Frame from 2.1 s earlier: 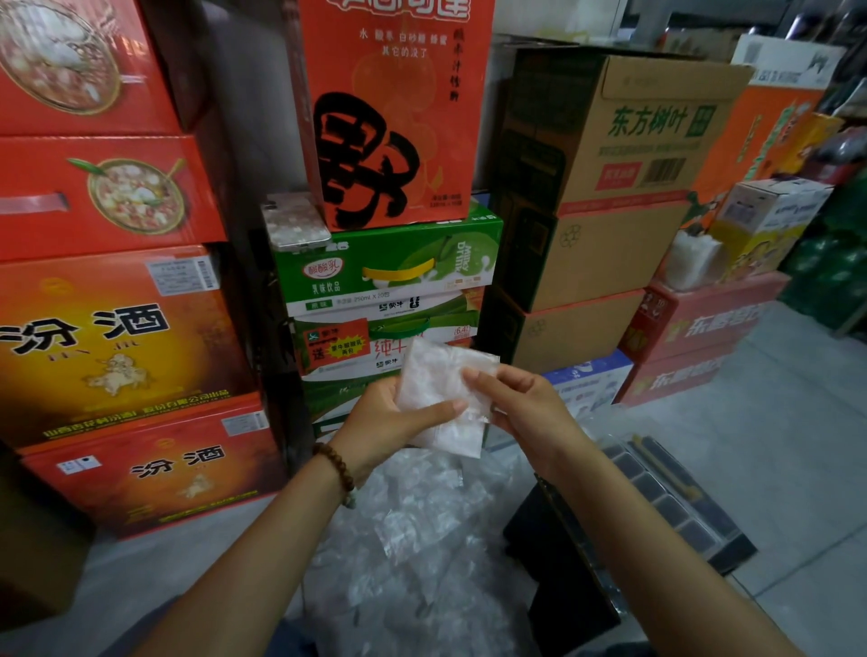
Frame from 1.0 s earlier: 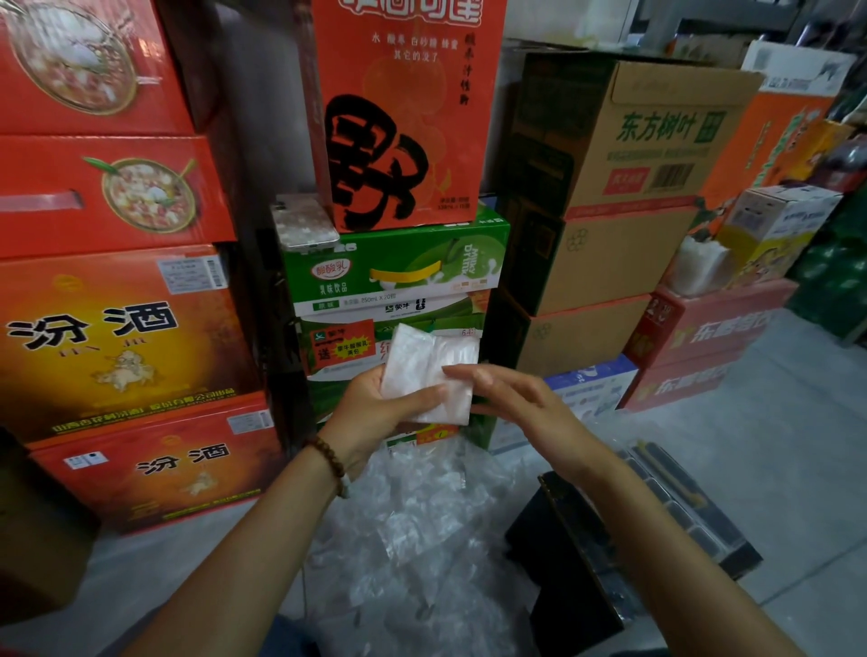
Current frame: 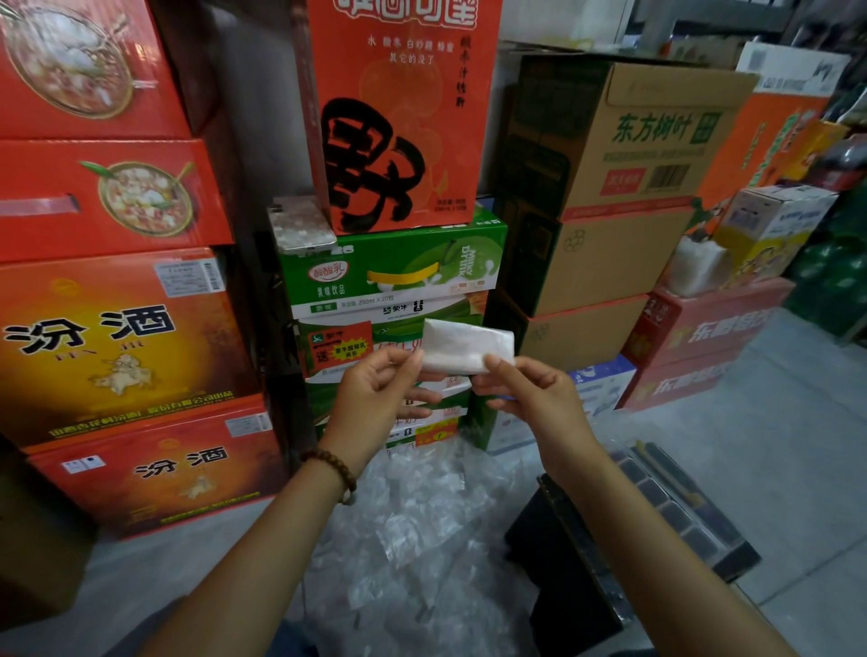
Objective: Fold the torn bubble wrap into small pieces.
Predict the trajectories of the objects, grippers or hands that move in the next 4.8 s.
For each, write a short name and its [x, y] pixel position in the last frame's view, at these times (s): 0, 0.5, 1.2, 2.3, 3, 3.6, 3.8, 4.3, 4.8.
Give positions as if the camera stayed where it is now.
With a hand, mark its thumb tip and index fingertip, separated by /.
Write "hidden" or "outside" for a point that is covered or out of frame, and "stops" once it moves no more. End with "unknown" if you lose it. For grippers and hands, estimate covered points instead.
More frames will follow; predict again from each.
piece of clear bubble wrap: [466, 348] [446, 370] [442, 375] [446, 379] [446, 378] [448, 367] [449, 378] [452, 375] [463, 361]
left hand: [423, 352]/[428, 364] [433, 355]/[444, 355] [440, 364]/[443, 363] [416, 338]/[427, 370] [434, 361]/[435, 365] [433, 362]/[431, 362] [439, 362]/[423, 334] [439, 364]/[440, 360] [460, 365]/[463, 371]
right hand: [487, 358]/[481, 368] [469, 365]/[464, 381] [461, 369]/[456, 392] [474, 345]/[469, 368] [480, 347]/[478, 367] [460, 373]/[461, 353] [460, 373]/[461, 362] [456, 375]/[458, 366] [476, 372]/[463, 374]

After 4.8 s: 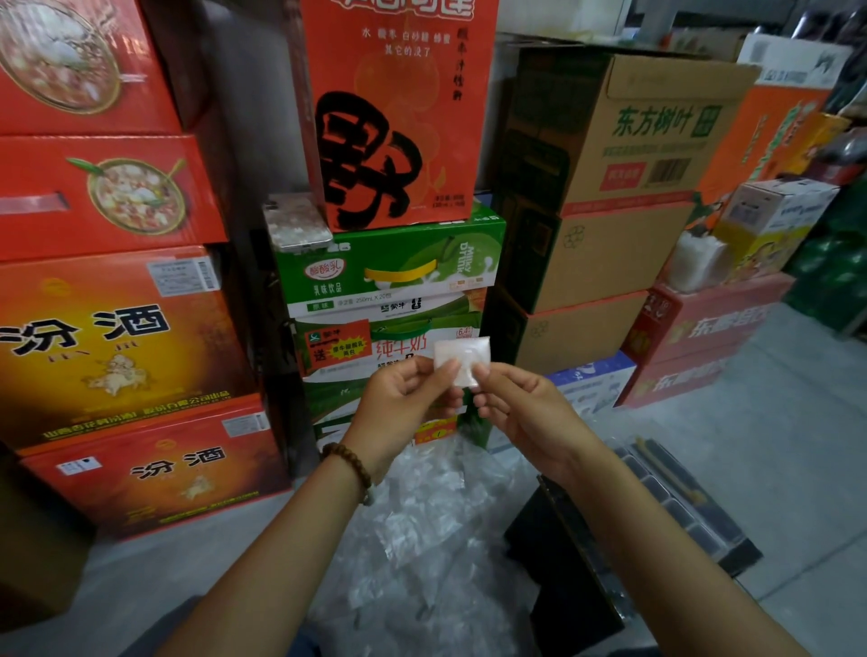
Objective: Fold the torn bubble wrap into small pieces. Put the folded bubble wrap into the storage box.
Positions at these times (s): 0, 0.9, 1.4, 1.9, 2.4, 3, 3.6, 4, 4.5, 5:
piece of clear bubble wrap: [462, 360] [583, 386] [600, 413] [597, 414] [587, 427] [578, 439] [579, 444] hidden hidden hidden
piece of clear bubble wrap: hidden hidden hidden hidden hidden hidden hidden hidden [427, 507] [427, 472]
left hand: [459, 364]/[462, 371] [563, 386]/[569, 388] [570, 427]/[569, 419] [595, 438]/[593, 434] [586, 424]/[578, 416] [574, 429]/[570, 427] [582, 436]/[577, 435] [486, 427]/[480, 435] [417, 515]/[404, 508] [432, 475]/[425, 460]
right hand: [475, 371]/[461, 373] [600, 393]/[590, 395] [617, 409]/[610, 415] [615, 409]/[607, 416] [599, 423]/[598, 429] [590, 448]/[580, 435] [583, 450]/[580, 436] [535, 434]/[532, 426] [443, 521]/[446, 536] [433, 448]/[434, 456]

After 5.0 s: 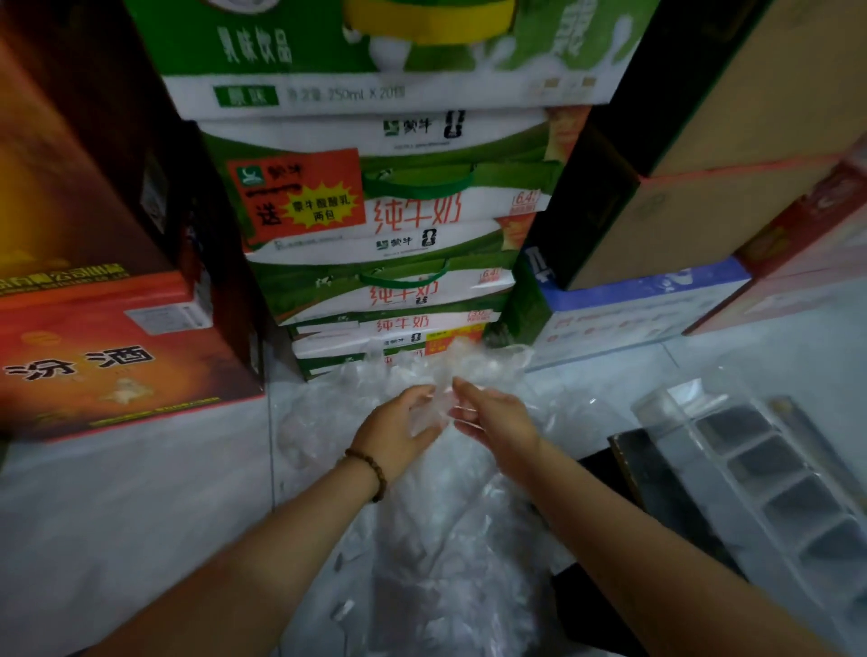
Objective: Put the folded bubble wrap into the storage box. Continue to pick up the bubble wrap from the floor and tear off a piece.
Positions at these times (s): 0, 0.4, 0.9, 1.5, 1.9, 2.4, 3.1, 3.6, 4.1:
piece of clear bubble wrap: [442, 413] [497, 391] [582, 343] [584, 353] [652, 518] [586, 470] [528, 394] [577, 462] [546, 481]
left hand: [449, 419]/[439, 394] [509, 316]/[485, 368] [447, 273]/[502, 292] [577, 311]/[547, 327] [399, 33]/[591, 242] [454, 185]/[458, 286] [387, 180]/[407, 210] [413, 173]/[432, 166] [427, 205]/[470, 246]
right hand: [453, 381]/[453, 393] [549, 308]/[545, 368] [753, 308]/[678, 328] [776, 293]/[791, 279] outside/[787, 363] outside/[788, 350] [695, 289]/[612, 362] outside/[699, 313] [821, 264]/[637, 284]

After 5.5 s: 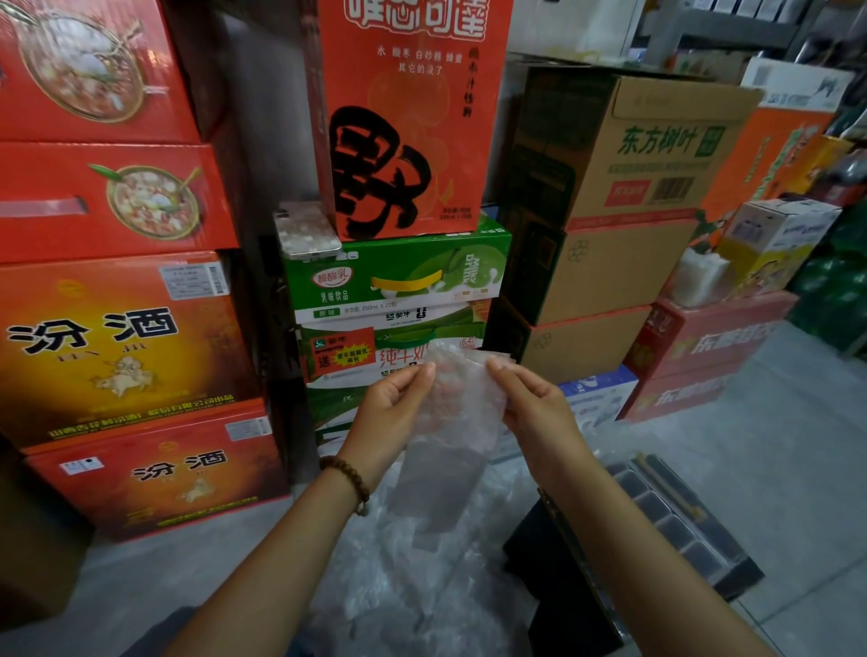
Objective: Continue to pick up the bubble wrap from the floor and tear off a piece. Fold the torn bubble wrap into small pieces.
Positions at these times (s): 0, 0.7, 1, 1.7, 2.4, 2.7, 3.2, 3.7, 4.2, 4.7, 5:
piece of clear bubble wrap: [450, 431] [475, 431] [492, 409] [458, 417] [447, 422] [448, 425] [446, 425] [451, 421] [445, 406] [439, 403] [456, 392]
left hand: [436, 368]/[457, 371] [455, 402]/[469, 412] [444, 394]/[453, 394] [438, 384]/[446, 389] [416, 373]/[421, 359] [419, 386]/[421, 378] [417, 383]/[413, 383] [438, 381]/[443, 381] [427, 355]/[422, 396] [401, 346]/[412, 379] [432, 355]/[440, 379]
right hand: [488, 362]/[472, 364] [505, 354]/[493, 363] [546, 339]/[533, 347] [480, 372]/[467, 371] [477, 381]/[473, 364] [478, 387]/[476, 371] [479, 385]/[478, 380] [485, 361]/[477, 375] [466, 356]/[455, 367] [472, 343]/[472, 386] [503, 340]/[494, 381]

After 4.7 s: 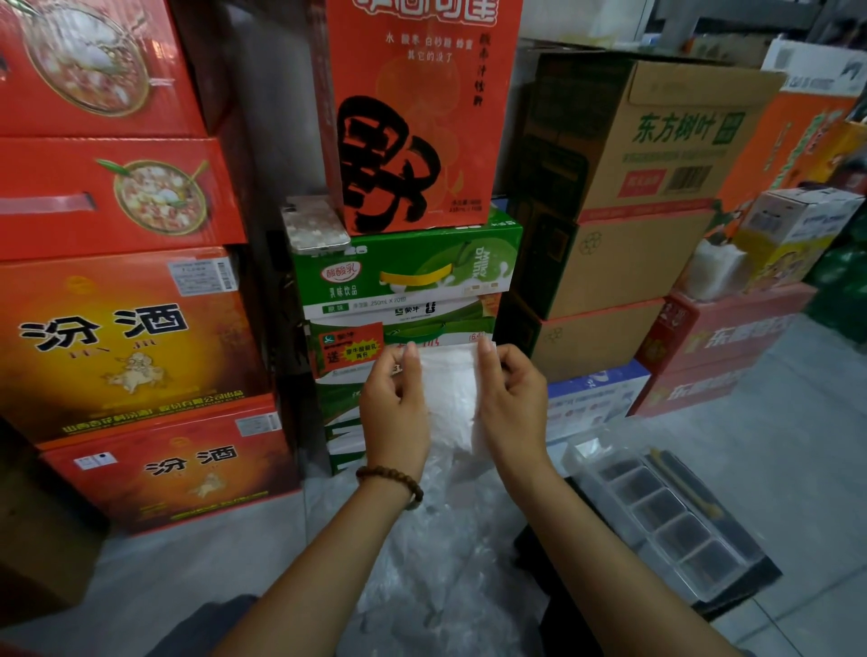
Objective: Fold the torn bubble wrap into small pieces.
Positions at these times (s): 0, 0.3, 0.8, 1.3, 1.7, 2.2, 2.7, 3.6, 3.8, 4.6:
piece of clear bubble wrap: [451, 400] [469, 388] [441, 365] [471, 387] [449, 398] [443, 416] [440, 421] [449, 406] [418, 384] [451, 366]
left hand: [413, 342]/[424, 375] [444, 351]/[452, 375] [422, 360]/[424, 371] [471, 395]/[467, 353] [433, 364]/[444, 362] [434, 364]/[442, 377] [477, 414]/[455, 388] [477, 419]/[457, 383] [449, 393]/[432, 369] [411, 339]/[420, 325]
right hand: [485, 339]/[485, 382] [517, 335]/[507, 377] [455, 389]/[447, 390] [475, 373]/[451, 370] [468, 388]/[446, 389] [463, 392]/[462, 377] [462, 393]/[460, 391] [483, 365]/[462, 375] [484, 353]/[457, 340] [480, 376]/[473, 371]

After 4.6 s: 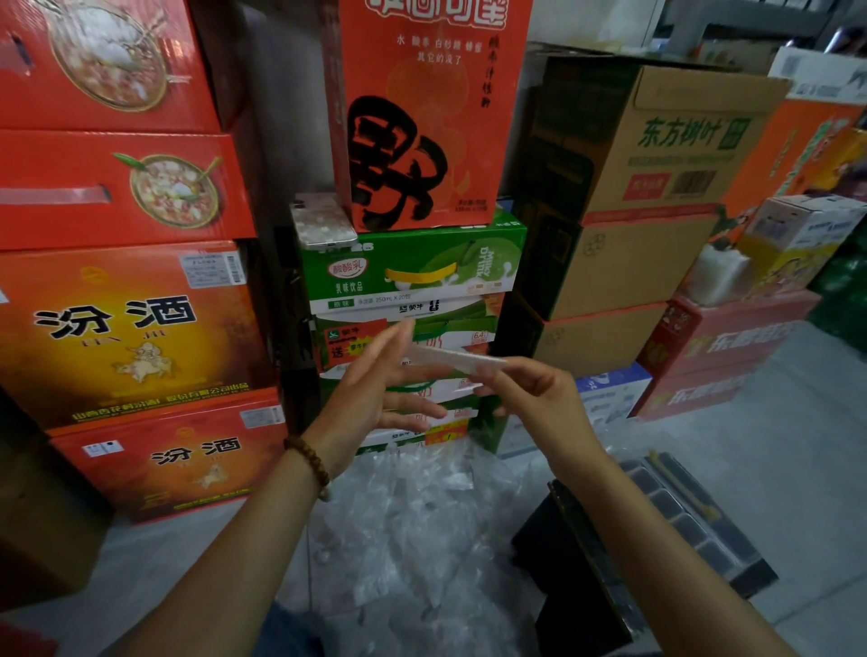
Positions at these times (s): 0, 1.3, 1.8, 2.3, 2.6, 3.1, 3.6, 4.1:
piece of clear bubble wrap: [454, 360] [439, 366] [444, 368] [460, 373] [461, 369] [461, 407] [465, 377] [461, 384]
left hand: [415, 333]/[425, 320] [445, 360]/[446, 356] [457, 365]/[454, 361] [431, 342]/[447, 361] [428, 336]/[436, 363] [458, 389]/[461, 390] [453, 378]/[437, 366] [456, 385]/[458, 360]
right hand: [481, 372]/[475, 367] [474, 361]/[464, 382] [474, 352]/[448, 344] [484, 346]/[475, 363] [496, 342]/[478, 362] [479, 362]/[472, 374] [476, 375]/[498, 350] [474, 386]/[474, 370]

